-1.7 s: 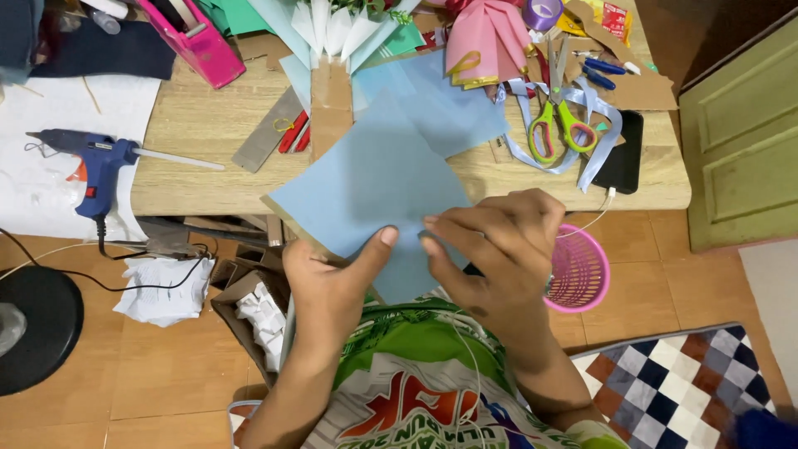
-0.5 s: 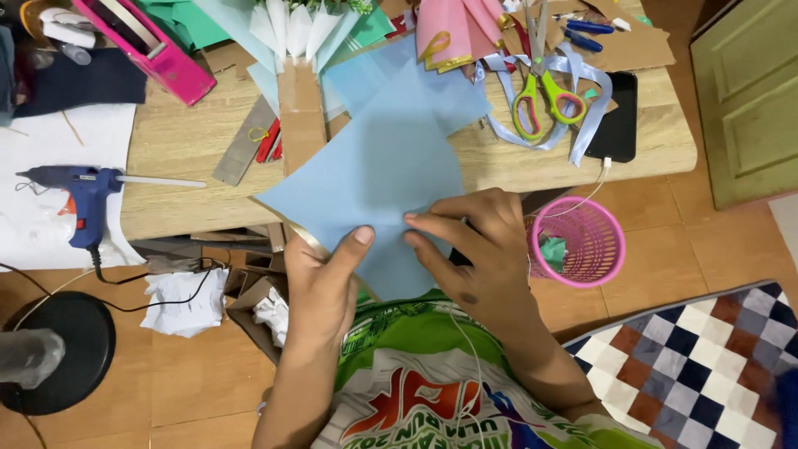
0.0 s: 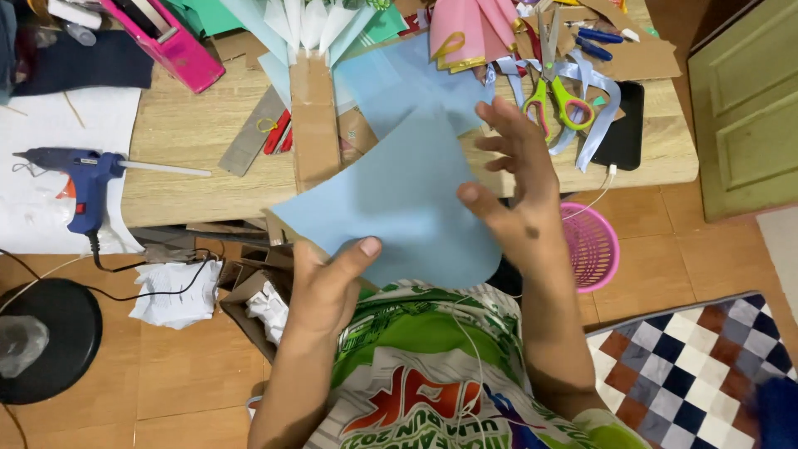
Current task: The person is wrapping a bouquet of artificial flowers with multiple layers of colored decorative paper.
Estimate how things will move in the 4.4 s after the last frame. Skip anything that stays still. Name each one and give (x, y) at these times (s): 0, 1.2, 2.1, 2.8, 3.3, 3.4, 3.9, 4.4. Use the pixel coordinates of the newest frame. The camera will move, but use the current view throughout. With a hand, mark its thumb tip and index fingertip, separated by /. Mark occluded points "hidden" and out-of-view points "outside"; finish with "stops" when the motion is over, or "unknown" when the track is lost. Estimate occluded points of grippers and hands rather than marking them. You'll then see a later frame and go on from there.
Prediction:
blue paper sheet with gold edge: (397, 210) (462, 225) (458, 209) (424, 239) (504, 146) (501, 143) (496, 110) outside
red and pink rose bouquet with cardboard handle: (312, 31) (312, 31) (312, 31) (312, 31) (308, 12) outside (278, 57) outside
left hand: (375, 240)/(363, 192) (416, 233)/(420, 234) (367, 244)/(369, 249) (421, 249)/(415, 249) (337, 81)/(292, 97) (328, 92)/(283, 94) (297, 177)/(273, 151) (67, 139)/(61, 144)
right hand: (456, 184)/(493, 117) (440, 245)/(445, 226) (460, 243)/(474, 214) (440, 249)/(429, 248) (550, 158)/(555, 152) (537, 147)/(540, 137) (508, 102)/(522, 90) outside

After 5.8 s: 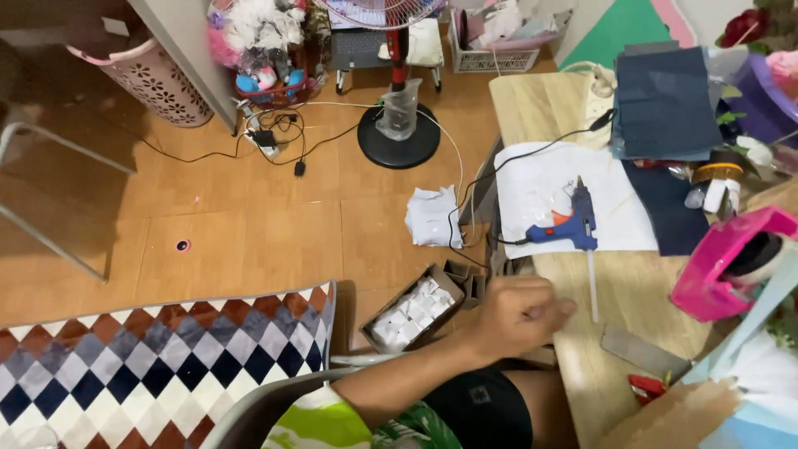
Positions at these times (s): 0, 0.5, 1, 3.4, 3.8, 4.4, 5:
left hand: (577, 304)/(549, 322) (464, 303)/(463, 314) (600, 343)/(598, 338) unknown

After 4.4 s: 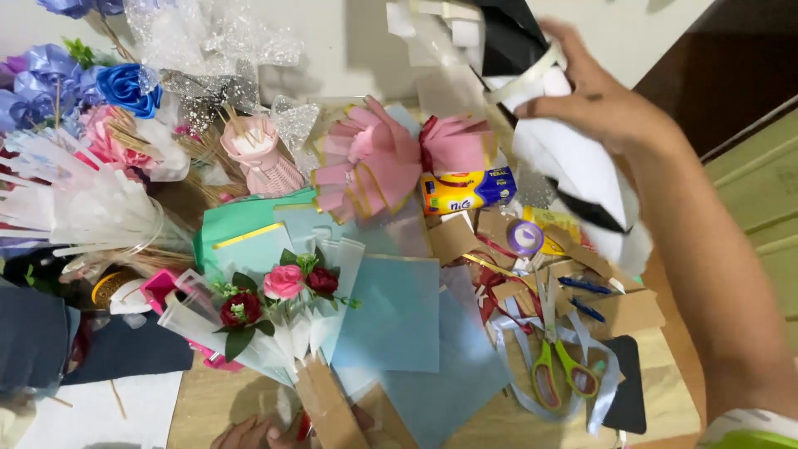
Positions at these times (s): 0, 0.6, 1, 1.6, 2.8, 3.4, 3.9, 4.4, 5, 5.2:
black and white roll of wrapping papers: (530, 94) (388, 296) (342, 310) (276, 348) (282, 354) (282, 357) (249, 350) (220, 344) (216, 352) (218, 350)
pale blue sheet with clear border: hidden hidden hidden hidden hidden (376, 376) (373, 411) (371, 329) (373, 342) (356, 352)
left hand: (256, 431)/(259, 427) outside/(349, 331) outside/(288, 401) outside outside outside unknown
right hand: (515, 116)/(537, 23) outside/(391, 335) outside (460, 339)/(463, 301) outside outside (402, 402)/(406, 410) (520, 309)/(516, 319) (478, 337)/(530, 299) (430, 381)/(490, 337)

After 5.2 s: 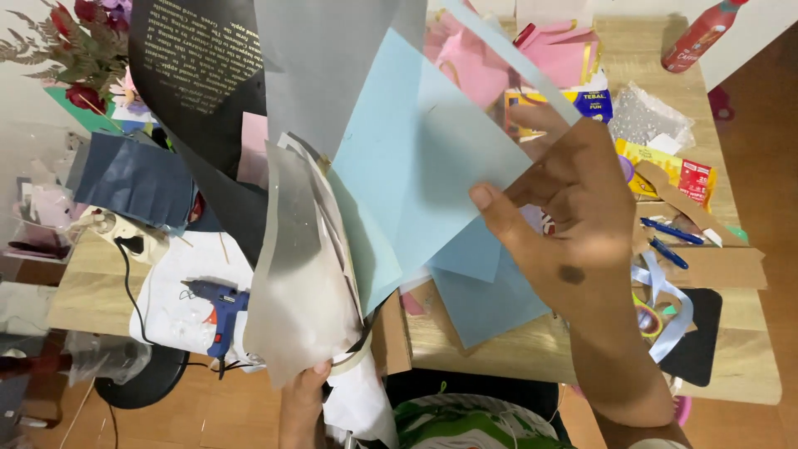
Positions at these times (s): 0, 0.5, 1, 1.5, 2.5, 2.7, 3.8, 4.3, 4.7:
red and pink rose bouquet with cardboard handle: hidden (369, 198) (369, 198) (369, 198) (369, 198) (369, 198) (362, 232) (326, 238) (333, 318)
black and white roll of wrapping papers: (299, 218) (286, 141) outside outside hidden hidden hidden hidden hidden
pale blue sheet with clear border: (424, 150) (676, 129) (650, 287) (619, 274) (508, 258) (466, 306) (502, 381) (491, 346) (495, 366)
left hand: (321, 359)/(313, 332) (289, 259)/(257, 240) outside/(509, 0) outside (509, 308)/(515, 328) (453, 347)/(470, 339) (380, 319)/(352, 303) (358, 360)/(347, 335) (376, 426)/(358, 388)
right hand: (484, 189)/(550, 148) (768, 150)/outside (754, 275)/(769, 255) (718, 258)/(727, 236) (576, 287)/(586, 229) (495, 348)/(517, 307) (496, 406)/(491, 383) (487, 372)/(479, 350) (451, 399)/(451, 373)

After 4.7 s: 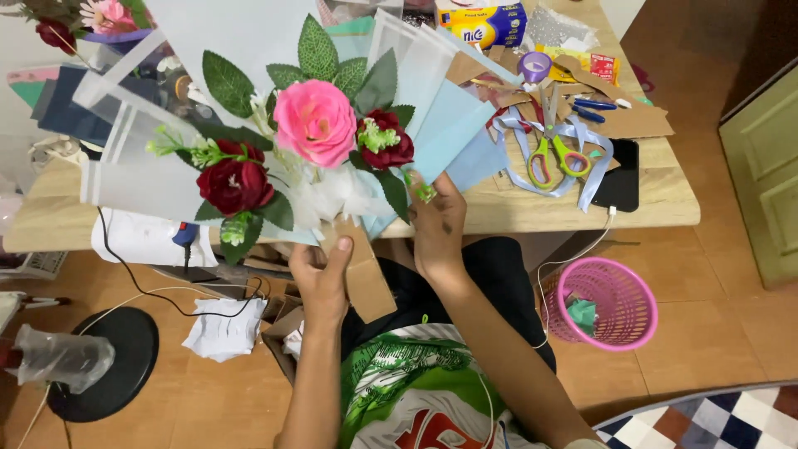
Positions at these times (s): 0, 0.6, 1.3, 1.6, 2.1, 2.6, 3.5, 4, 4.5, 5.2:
red and pink rose bouquet with cardboard handle: (299, 156) (288, 164) (296, 169) (289, 171) (311, 193) (327, 194) (304, 183) (303, 188) (322, 187) (295, 210)
pale blue sheet with clear border: (443, 137) (421, 149) (415, 159) (403, 165) (415, 180) (428, 175) (385, 171) (409, 177) (421, 187) (404, 227)
left hand: (345, 238)/(327, 213) (336, 259)/(319, 242) (354, 247)/(321, 229) (355, 248)/(332, 234) (369, 255)/(333, 227) (385, 254)/(361, 233) (379, 243)/(341, 223) (375, 247)/(340, 214) (381, 260)/(345, 231) (355, 276)/(336, 248)
right hand: (408, 179)/(407, 162) (388, 195)/(386, 175) (374, 207)/(373, 192) (363, 231)/(366, 214) (384, 221)/(399, 178) (395, 224)/(411, 181) (375, 246)/(411, 176) (387, 251)/(385, 226) (392, 248)/(396, 239) (438, 237)/(432, 202)

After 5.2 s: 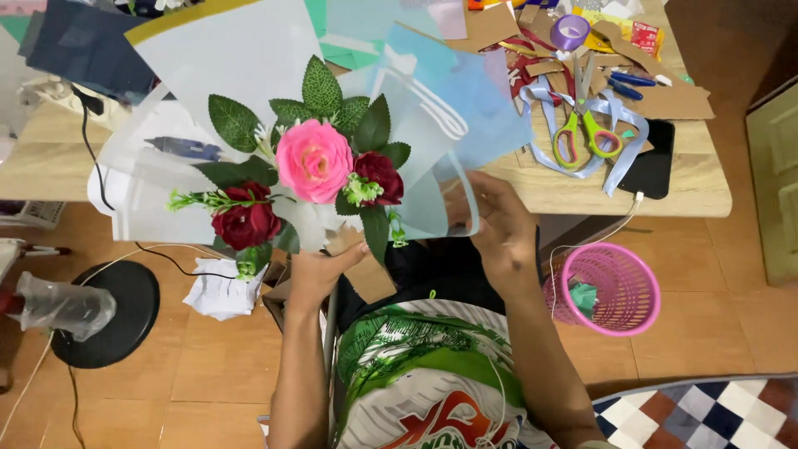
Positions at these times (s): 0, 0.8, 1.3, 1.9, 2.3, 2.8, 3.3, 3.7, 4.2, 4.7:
red and pink rose bouquet with cardboard handle: (305, 175) (304, 167) (329, 174) (248, 132) (261, 136) (269, 133) (281, 128) (313, 147) (359, 157) (354, 151)
pale blue sheet with clear border: (426, 202) (419, 184) (424, 176) (355, 139) hidden hidden hidden hidden hidden hidden
left hand: (366, 248)/(348, 218) (379, 231)/(356, 205) (378, 240)/(368, 241) (337, 215)/(344, 214) (354, 210)/(318, 176) (363, 215)/(328, 173) (371, 225)/(352, 190) (362, 222)/(343, 186) (410, 245)/(387, 198) (391, 240)/(366, 196)
right hand: (463, 215)/(458, 176) (417, 204)/(430, 173) (431, 173)/(443, 156) (489, 48)/(552, 34) (371, 236)/(363, 202) (359, 250)/(374, 209) (367, 250)/(364, 223) (399, 234)/(387, 221) (405, 230)/(402, 221) (392, 239)/(401, 217)

